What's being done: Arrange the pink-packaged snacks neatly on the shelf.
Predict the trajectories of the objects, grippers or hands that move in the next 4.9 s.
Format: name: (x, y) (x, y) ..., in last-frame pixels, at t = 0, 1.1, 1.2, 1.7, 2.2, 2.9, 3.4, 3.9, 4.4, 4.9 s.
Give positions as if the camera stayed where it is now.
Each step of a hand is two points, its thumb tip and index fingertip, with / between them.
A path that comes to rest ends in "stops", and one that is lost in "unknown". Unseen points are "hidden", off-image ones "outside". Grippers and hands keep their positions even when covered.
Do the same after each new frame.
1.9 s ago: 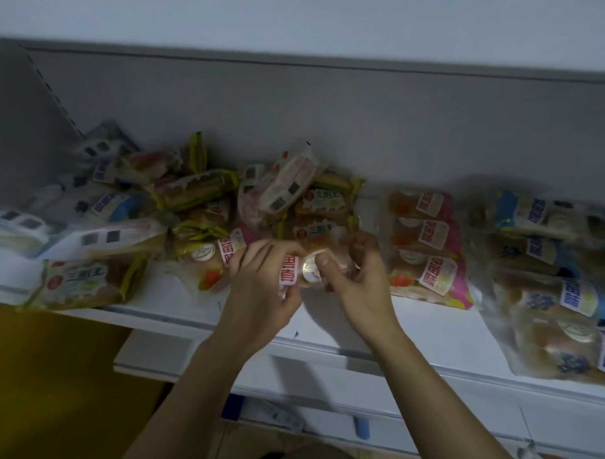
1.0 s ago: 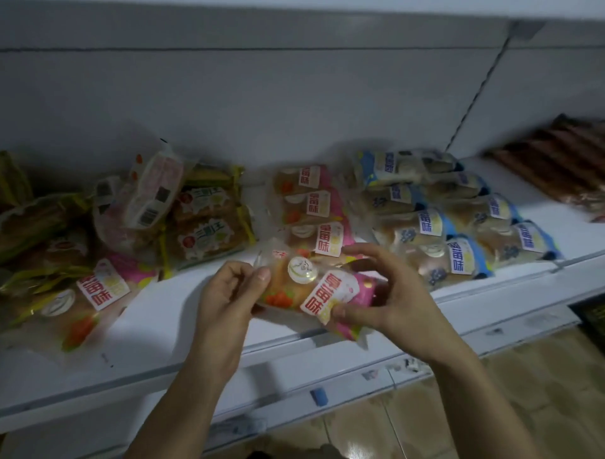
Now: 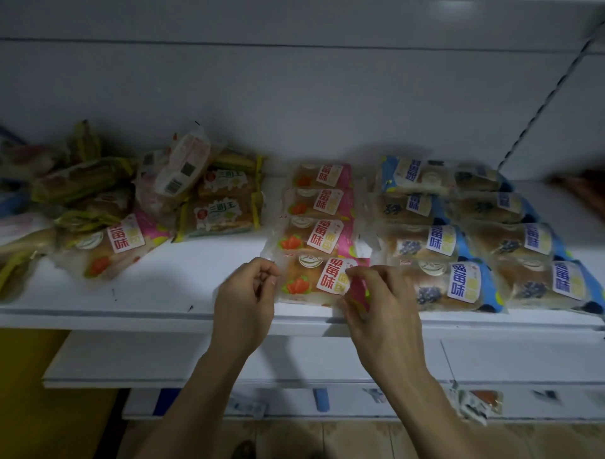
pink snack pack: (320, 277) (340, 280) stops
pink snack pack: (112, 244) (126, 234) (124, 235) (61, 228) (41, 228) (91, 219) (128, 269) (118, 241) (64, 248) (70, 237)
pink snack pack: (181, 167) (181, 167) (181, 167) (181, 167) (181, 167) (210, 208) (184, 209) (154, 197) (105, 197) (111, 191)
yellow snack pack: (219, 215) (212, 214) (209, 215) (142, 179) (29, 151) stops
yellow snack pack: (225, 182) (225, 182) (225, 182) (225, 182) (225, 182) (225, 182) (225, 182) (226, 187) (59, 99) (50, 126)
left hand: (272, 276)/(277, 275) (154, 223)/(153, 219) (139, 235)/(141, 218) (72, 228)/(39, 193) (29, 214)/outside (110, 215)/(97, 176) (129, 226)/(155, 191) (121, 206)/(111, 164) (62, 211)/(52, 173) (61, 206)/(49, 167)
right hand: (344, 305)/(353, 272) (226, 234)/(223, 196) (218, 234)/(216, 195) (150, 195)/(167, 173) (92, 168)/(104, 163) (206, 205)/(211, 203) (181, 219)/(174, 219) (216, 210)/(209, 144) (42, 125)/(70, 58) (91, 165)/(101, 151)

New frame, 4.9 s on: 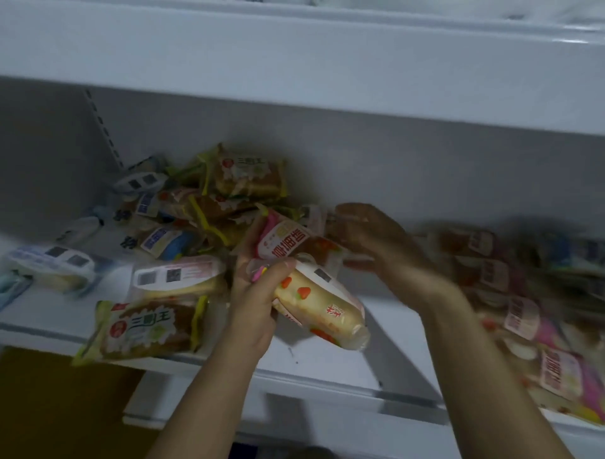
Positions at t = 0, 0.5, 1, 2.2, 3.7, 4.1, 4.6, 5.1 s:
pink snack pack: (317, 303) (384, 317) (398, 322) (398, 322) (398, 322) (398, 314) (430, 288) (421, 297)
pink snack pack: (298, 244) (405, 258) (412, 279) (417, 248) (397, 231) stops
left hand: (298, 266)/(267, 220) (361, 279)/(350, 244) (402, 263)/(393, 246) (421, 241)/(403, 216) (383, 237)/(376, 216) (371, 325)/(385, 293) (370, 297)/(363, 272) (415, 281)/(404, 263)
right hand: (334, 229)/(331, 213) (457, 273)/(461, 255) (479, 279)/(482, 271) (440, 239)/(465, 216) (425, 249)/(424, 217) (393, 351)/(378, 292) (456, 288)/(477, 248) (433, 291)/(435, 325)

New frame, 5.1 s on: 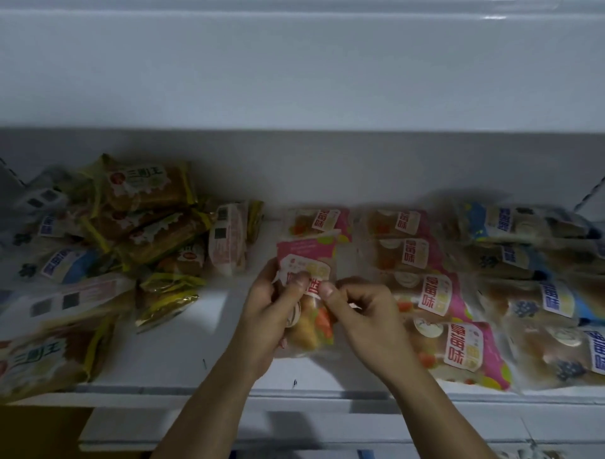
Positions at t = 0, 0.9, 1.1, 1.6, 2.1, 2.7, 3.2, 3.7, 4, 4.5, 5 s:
pink snack pack: (306, 293) (315, 255) (313, 249) stops
pink snack pack: (229, 237) (229, 237) (229, 237) (229, 237) (229, 230) (284, 300) (291, 310) (305, 363) (312, 334) (309, 289) (312, 283)
left hand: (310, 276)/(305, 257) (282, 263)/(277, 265) (284, 260)/(286, 260) (270, 277)/(276, 261) (187, 293)/(197, 281) (254, 296)/(260, 272) (248, 305)/(243, 277) (312, 369)/(324, 322) (291, 371)/(288, 324) (269, 294)/(265, 289) (287, 301)/(277, 288)
right hand: (319, 285)/(330, 319) (343, 267)/(348, 262) (331, 263)/(336, 266) (314, 267)/(314, 246) (216, 253)/(252, 219) (297, 332)/(294, 321) (307, 331)/(341, 319) (319, 319)/(333, 278) (349, 297)/(367, 295) (329, 304)/(342, 291) (341, 300)/(339, 288)

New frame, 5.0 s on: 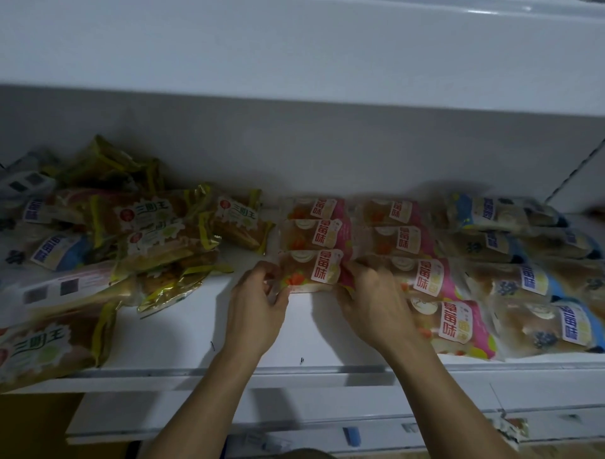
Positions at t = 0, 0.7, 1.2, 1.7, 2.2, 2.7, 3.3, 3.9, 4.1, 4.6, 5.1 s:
pink snack pack: (76, 290) (60, 296) (57, 241) (79, 276) (239, 288) (322, 289) (318, 289) (322, 301) (316, 305) (321, 311) (347, 311)
yellow snack pack: (43, 345) (39, 352) (47, 316) (29, 305) stops
left hand: (290, 285)/(281, 272) (12, 334)/outside (58, 331)/(24, 304) outside/(4, 256) (171, 273)/(179, 266) (269, 283)/(267, 285) (334, 298)/(327, 268) (295, 299)/(270, 284) (286, 301)/(271, 303) (297, 305)/(283, 314) (193, 287)/(169, 265)
right hand: (342, 283)/(340, 272) (91, 308)/(55, 271) (60, 265)/(52, 218) (76, 291)/(53, 272) (263, 286)/(267, 281) (367, 282)/(374, 282) (381, 300)/(387, 289) (353, 315)/(384, 310) (345, 321)/(372, 306) (347, 323)/(366, 307) (249, 276)/(257, 247)

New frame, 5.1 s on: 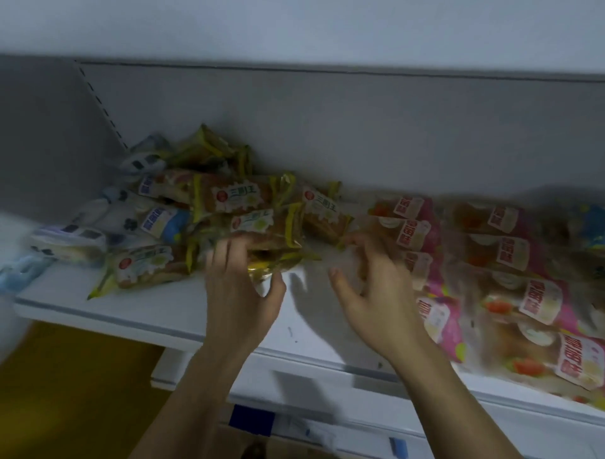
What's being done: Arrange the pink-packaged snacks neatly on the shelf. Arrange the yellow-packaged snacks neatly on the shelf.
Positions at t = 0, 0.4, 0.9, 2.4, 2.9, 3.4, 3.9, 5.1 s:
yellow snack pack: (234, 196) (234, 196) (234, 196) (124, 182) (110, 194) stops
yellow snack pack: (320, 210) (311, 209) (282, 193) (278, 193) (296, 196) (313, 187) (316, 218) (326, 215)
yellow snack pack: (260, 227) (234, 211) (215, 231) hidden hidden (192, 232) stops
left hand: (274, 272)/(255, 247) (236, 234)/(236, 191) (205, 252)/(224, 214) (128, 194)/(117, 177) (212, 232)/(216, 202) (245, 207)/(252, 187) (286, 206)/(287, 195) (278, 190)/(274, 198)
right hand: (331, 269)/(342, 240) (303, 239)/(329, 195) (282, 214)/(301, 189) (143, 194)/(136, 160) (292, 212)/(310, 191) (338, 195)/(331, 182) (374, 221)/(378, 211) (388, 186)/(401, 200)

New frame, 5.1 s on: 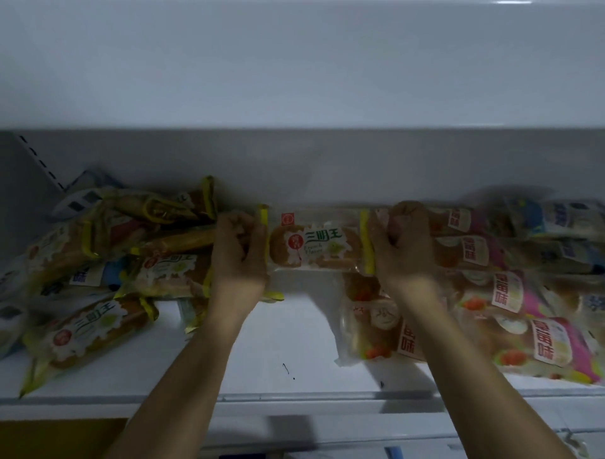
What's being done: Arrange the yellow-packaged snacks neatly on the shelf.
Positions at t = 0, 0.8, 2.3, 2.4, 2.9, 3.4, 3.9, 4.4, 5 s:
yellow snack pack: (315, 241) (292, 220) stops
yellow snack pack: hidden hidden (244, 262) (247, 264) (271, 306) (284, 260) (285, 248) (278, 250) (273, 252)
yellow snack pack: (172, 274) (172, 274) (172, 274) (172, 274) (172, 274) (172, 274) (172, 274) (172, 274) (157, 268)
left hand: (259, 221)/(256, 230) (281, 241)/(267, 220) (219, 254)/(228, 249) (231, 252)/(233, 246) (258, 248)/(252, 233) (242, 272)/(238, 261) (282, 285)/(277, 256) (236, 281)/(244, 258) (119, 312)/(119, 296)
right hand: (370, 206)/(383, 217) (320, 243)/(313, 216) (237, 278)/(250, 231) (236, 286)/(252, 232) (274, 270)/(292, 232) (314, 262)/(332, 264) (297, 264)/(308, 239) (279, 272)/(277, 248) (152, 276)/(186, 247)

